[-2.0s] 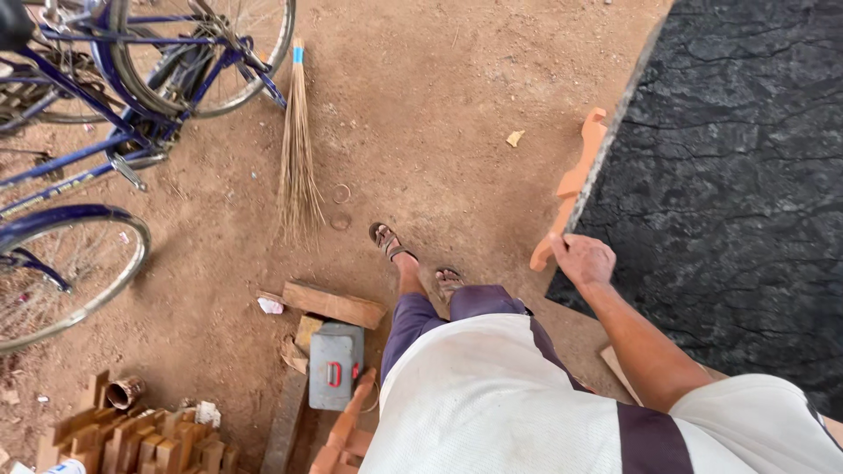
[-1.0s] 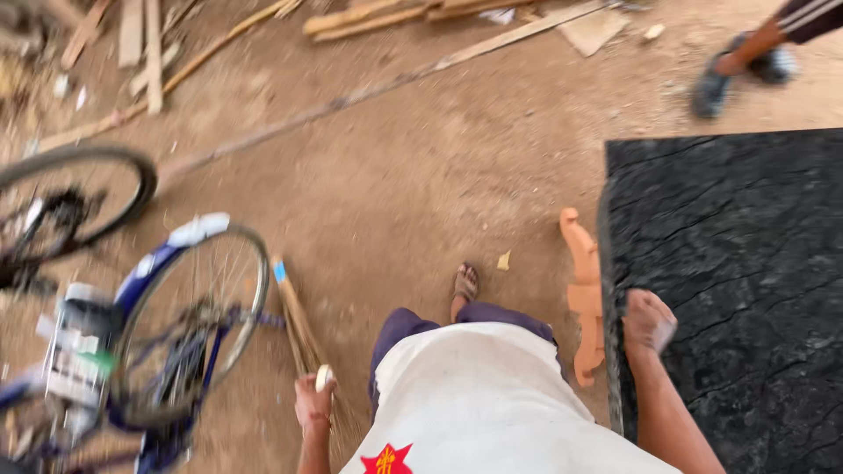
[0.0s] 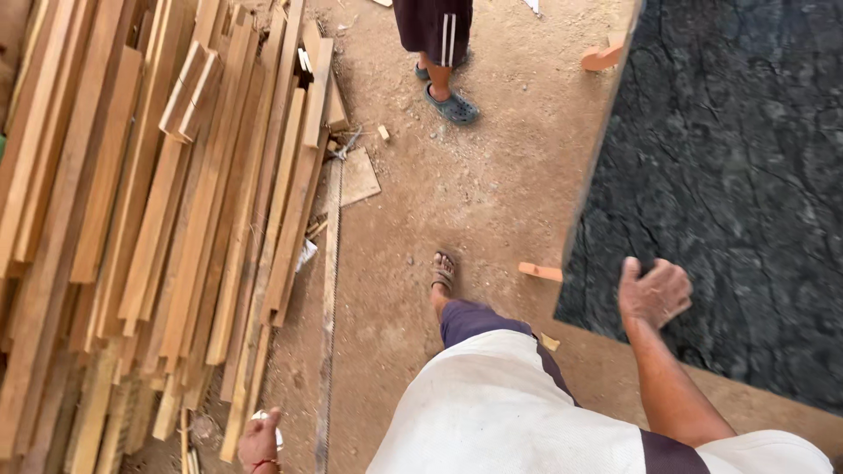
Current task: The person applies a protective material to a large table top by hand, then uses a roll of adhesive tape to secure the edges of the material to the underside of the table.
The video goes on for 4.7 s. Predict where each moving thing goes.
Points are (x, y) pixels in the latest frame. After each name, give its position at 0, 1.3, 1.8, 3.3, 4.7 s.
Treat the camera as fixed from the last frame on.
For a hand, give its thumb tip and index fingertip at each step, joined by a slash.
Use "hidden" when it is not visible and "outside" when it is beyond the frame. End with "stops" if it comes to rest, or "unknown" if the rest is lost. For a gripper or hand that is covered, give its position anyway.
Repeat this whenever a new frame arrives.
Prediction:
roll of masking tape: (267, 429) (343, 69) hidden hidden hidden
left hand: (280, 403)/(276, 421) (357, 74)/(359, 83) (378, 78)/(376, 91) outside outside
right hand: (627, 262)/(656, 264) (601, 100)/(632, 118) outside outside outside

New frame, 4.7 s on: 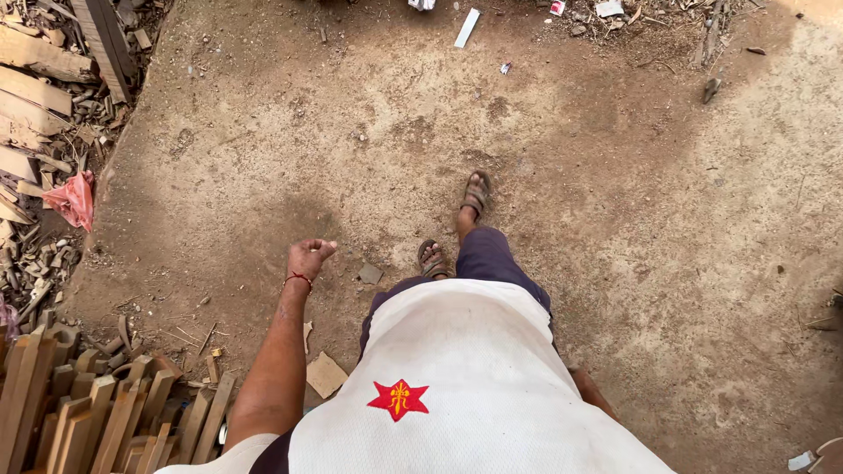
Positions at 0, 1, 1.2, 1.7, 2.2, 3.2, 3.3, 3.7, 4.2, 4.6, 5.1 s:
roll of masking tape: hidden (316, 68) (296, 84) (319, 47) (344, 7) (400, 40) (432, 98) hidden hidden hidden hidden
large white and pink crumpled cloth: (421, 4) (421, 4) (421, 4) (421, 4) outside outside (334, 16) (433, 153) (519, 237) (489, 315) (494, 412)
left hand: (336, 248)/(331, 254) (342, 63)/(340, 66) (314, 86)/(316, 83) (368, 140)/(374, 147) outside/(351, 6) (407, 38)/(393, 46) (439, 93)/(426, 101) (564, 179)/(554, 192) (615, 266)/(592, 270) (554, 319)/(550, 314) (529, 471)/(523, 471)
right hand: (555, 360)/(550, 368) outside outside outside outside outside outside (418, 74)/(405, 92) (541, 245)/(525, 283) (545, 337)/(560, 368) (512, 465)/(501, 463)

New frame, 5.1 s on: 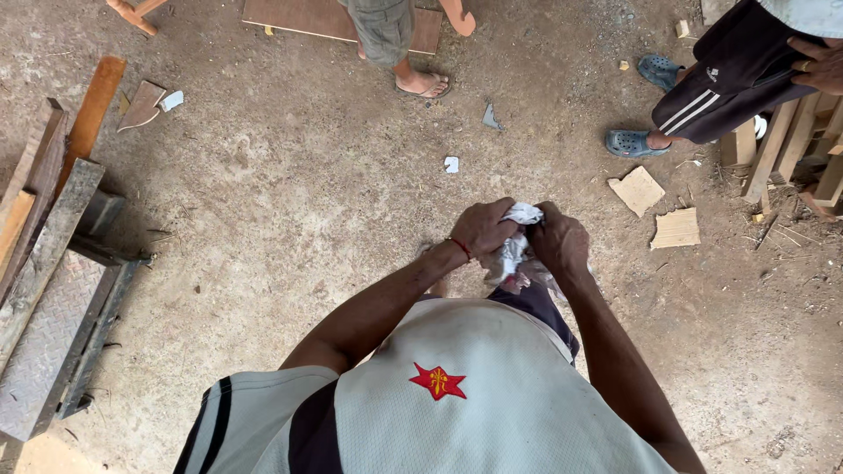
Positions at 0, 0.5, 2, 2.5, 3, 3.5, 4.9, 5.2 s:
large white and pink crumpled cloth: (518, 246) (441, 120) (365, 186) (362, 189) (313, 164) (326, 174) (342, 163) (319, 171)
small white and pink crumpled cloth: hidden (682, 152) outside outside outside outside outside outside
left hand: (512, 226)/(511, 215) (428, 87)/(430, 78) (368, 97)/(355, 104) (373, 94)/(362, 101) (296, 82)/(290, 85) (304, 91)/(300, 96) (352, 66)/(343, 70) (329, 75)/(321, 79)
right hand: (525, 225)/(532, 221) (694, 121)/(687, 131) outside outside outside outside outside outside

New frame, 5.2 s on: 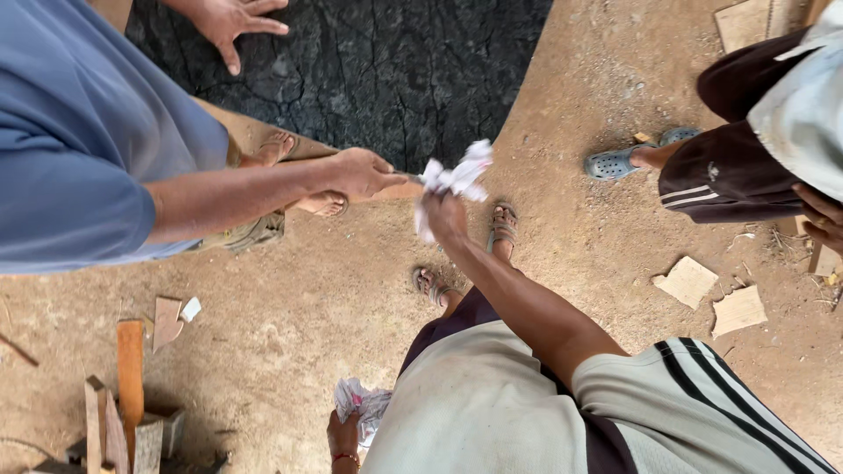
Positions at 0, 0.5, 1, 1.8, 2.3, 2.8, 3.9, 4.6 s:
roll of masking tape: hidden hidden hidden hidden hidden hidden (337, 225) (480, 169)
large white and pink crumpled cloth: (364, 408) (372, 367) (386, 370) (402, 371) (404, 365) (457, 215) (401, 24) (416, 37)
small white and pink crumpled cloth: (452, 182) (579, 113) (533, 96) (508, 78) (487, 156) (445, 19) stops
left hand: (358, 401)/(349, 395) (369, 364)/(360, 356) (399, 364)/(388, 358) (404, 368)/(395, 365) (404, 363)/(396, 358) (439, 234)/(427, 211) (300, 221)/(303, 211) (438, 183)/(438, 157)
right hand: (443, 188)/(442, 191) (573, 110)/(575, 103) (492, 129)/(494, 125) (473, 124)/(466, 91) (482, 176)/(471, 150) (478, 119)/(456, 79) (397, 1)/outside (508, 197)/(491, 184)

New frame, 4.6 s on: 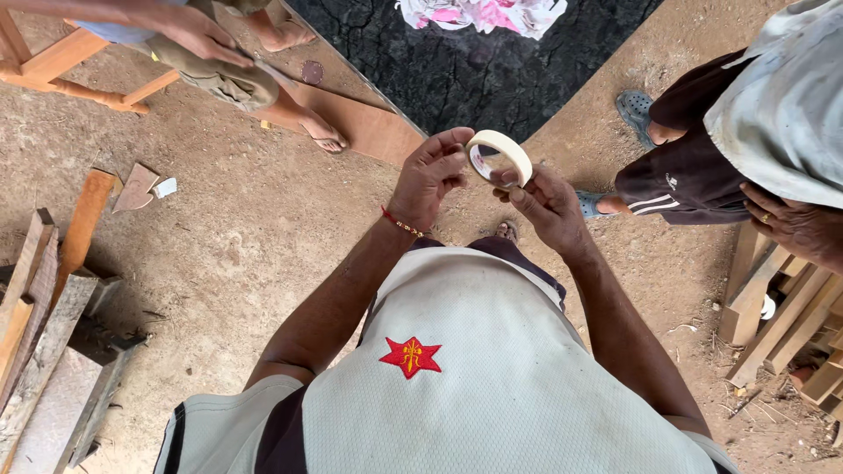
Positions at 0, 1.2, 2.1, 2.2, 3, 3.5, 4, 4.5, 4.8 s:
roll of masking tape: (499, 159) (555, 188) (509, 210) (505, 211) (511, 214) (535, 198) (548, 208) (548, 206) (535, 204)
left hand: (459, 156)/(468, 134) (514, 177)/(540, 170) (484, 204)/(492, 209) (479, 210)/(492, 211) (491, 209)/(491, 201) (508, 200)/(511, 190) (521, 203)/(519, 200) (523, 200)/(523, 189) (515, 197)/(505, 198)
right hand: (513, 192)/(503, 176) (587, 197)/(595, 182) (499, 217)/(503, 196) (497, 220)/(500, 200) (499, 234)/(504, 222) (526, 228)/(525, 216) (545, 237)/(541, 223) (541, 234)/(540, 222) (532, 229)/(529, 219)

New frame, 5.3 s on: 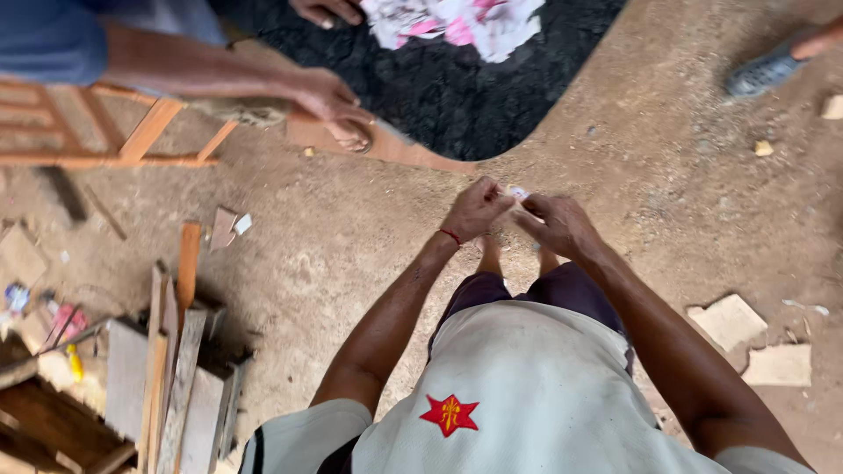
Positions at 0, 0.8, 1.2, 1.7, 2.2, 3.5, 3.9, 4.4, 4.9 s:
roll of masking tape: (519, 199) (564, 137) (563, 132) (560, 133) (556, 135) (569, 241) (571, 225) (549, 216) (543, 222)
large white and pink crumpled cloth: (454, 24) (454, 24) (454, 24) (454, 24) (454, 24) (454, 24) (454, 24) (611, 30) outside
left hand: (508, 194)/(499, 199) (537, 117)/(523, 114) (534, 115)/(520, 112) (539, 114)/(527, 97) (526, 107)/(522, 95) (541, 122)/(495, 82) (553, 72)/(518, 7) (536, 34)/(546, 22) (404, 26)/(389, 16)
right hand: (519, 212)/(526, 210) (550, 128)/(556, 132) (545, 124)/(549, 120) (546, 125)/(549, 120) (541, 127)/(539, 127) (566, 220)/(562, 227) (592, 222)/(589, 217) (561, 210)/(560, 201) (561, 223)/(564, 212)

